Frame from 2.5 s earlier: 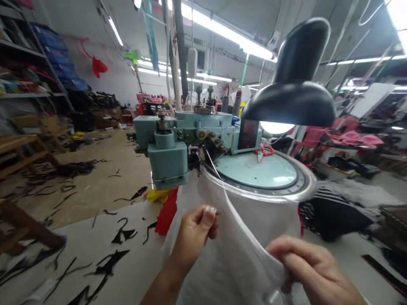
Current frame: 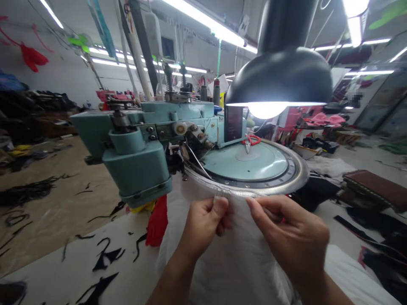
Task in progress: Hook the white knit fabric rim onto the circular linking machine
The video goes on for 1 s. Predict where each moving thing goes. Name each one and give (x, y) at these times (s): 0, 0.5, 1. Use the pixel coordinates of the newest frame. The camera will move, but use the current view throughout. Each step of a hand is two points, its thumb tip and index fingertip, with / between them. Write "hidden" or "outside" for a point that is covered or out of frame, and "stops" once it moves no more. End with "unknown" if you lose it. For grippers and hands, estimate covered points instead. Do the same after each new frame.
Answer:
white knit fabric: (230, 254) (236, 239) (261, 258)
left hand: (223, 195)/(228, 213) (234, 197)/(235, 217) (251, 202)/(255, 223)
right hand: (250, 199)/(252, 206) (259, 206)/(261, 204) (273, 213)/(269, 207)

